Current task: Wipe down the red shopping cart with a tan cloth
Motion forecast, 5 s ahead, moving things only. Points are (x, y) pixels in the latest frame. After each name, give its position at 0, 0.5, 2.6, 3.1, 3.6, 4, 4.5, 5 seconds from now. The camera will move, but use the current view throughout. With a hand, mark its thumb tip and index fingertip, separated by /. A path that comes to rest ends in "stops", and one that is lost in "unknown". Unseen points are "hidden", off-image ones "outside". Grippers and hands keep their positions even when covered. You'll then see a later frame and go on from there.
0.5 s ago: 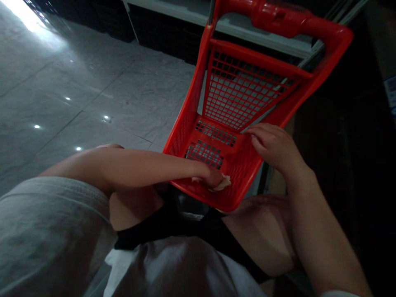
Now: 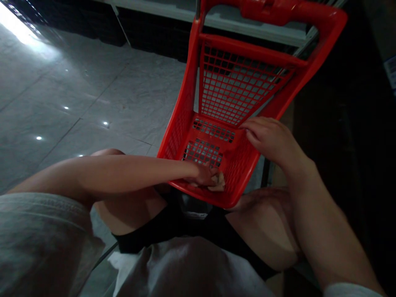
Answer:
red shopping cart: (226, 114) (226, 114) (226, 115) (224, 123) (221, 128) (224, 127) (217, 126) (215, 125)
tan cloth: (216, 181) (215, 192) hidden (258, 122) (283, 83) (288, 63) (197, 47) (247, 84)
left hand: (216, 186)/(218, 176) (216, 196)/(223, 195) unknown
right hand: (246, 132)/(236, 130) (245, 132)/(236, 131) (271, 116)/(268, 95) (283, 116)/(297, 79) (298, 101)/(309, 70) (288, 101)/(284, 81) (270, 106)/(256, 99) (262, 104)/(249, 100)

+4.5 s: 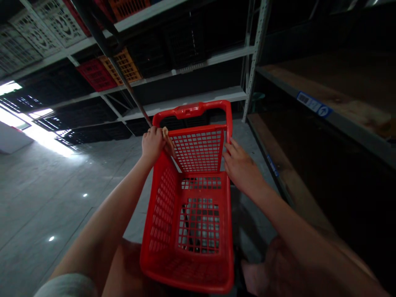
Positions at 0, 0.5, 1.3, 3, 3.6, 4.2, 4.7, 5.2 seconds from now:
tan cloth: (166, 139) (212, 143) (215, 163) (195, 171) (192, 177) (179, 148) (179, 145) (171, 155)
left hand: (165, 136)/(165, 133) (209, 145)/(210, 145) (211, 166)/(213, 164) (188, 163)/(189, 163) (192, 178)/(194, 176) (182, 153)/(178, 148) (180, 149)/(181, 147) (166, 161)/(162, 150)
right hand: (227, 160)/(216, 157) (223, 159)/(214, 157) (222, 162)/(214, 161) (225, 163)/(220, 166) (225, 164)/(222, 167) (225, 164)/(221, 168) (226, 164)/(221, 168) (194, 176)/(188, 162)

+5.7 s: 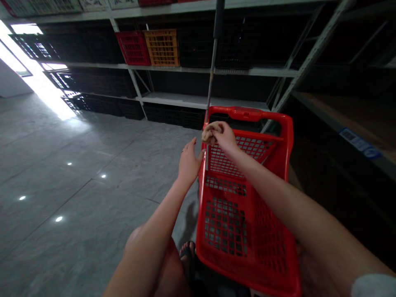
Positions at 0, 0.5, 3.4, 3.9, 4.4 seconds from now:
red shopping cart: (241, 190) (239, 187) (242, 173) stops
tan cloth: (210, 134) (200, 155) hidden (211, 234) (208, 228)
left hand: (202, 151)/(201, 140) (192, 158)/(197, 151) (208, 166)/(211, 154) (210, 164)/(211, 153) (212, 164)/(211, 152)
right hand: (211, 131)/(210, 126) (204, 163)/(195, 161) unknown

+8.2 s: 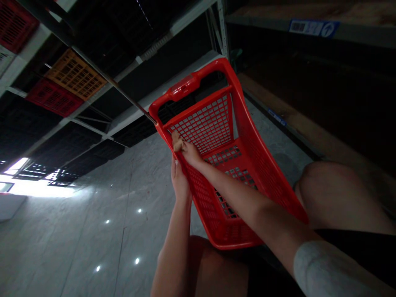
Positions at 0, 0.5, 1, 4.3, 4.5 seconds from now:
tan cloth: (177, 141) (175, 139) (175, 141) hidden (244, 161)
left hand: (178, 159)/(176, 150) (179, 159)/(177, 149) (179, 154)/(170, 145) (204, 159)/(203, 141) (237, 166)/(238, 149)

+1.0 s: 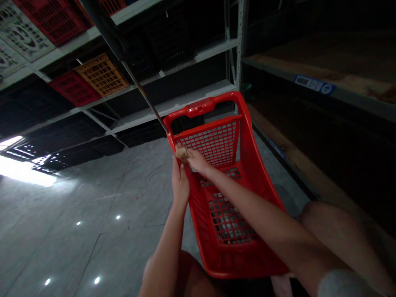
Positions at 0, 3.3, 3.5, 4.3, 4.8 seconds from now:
red shopping cart: (220, 177) (222, 175) (222, 175) (220, 171) (211, 173)
tan cloth: (181, 153) hidden (246, 186) (251, 118) (256, 178)
left hand: (183, 166)/(176, 155) (208, 176)/(209, 158) (238, 189)/(241, 173) (246, 121)/(252, 112) (249, 180)/(261, 168)

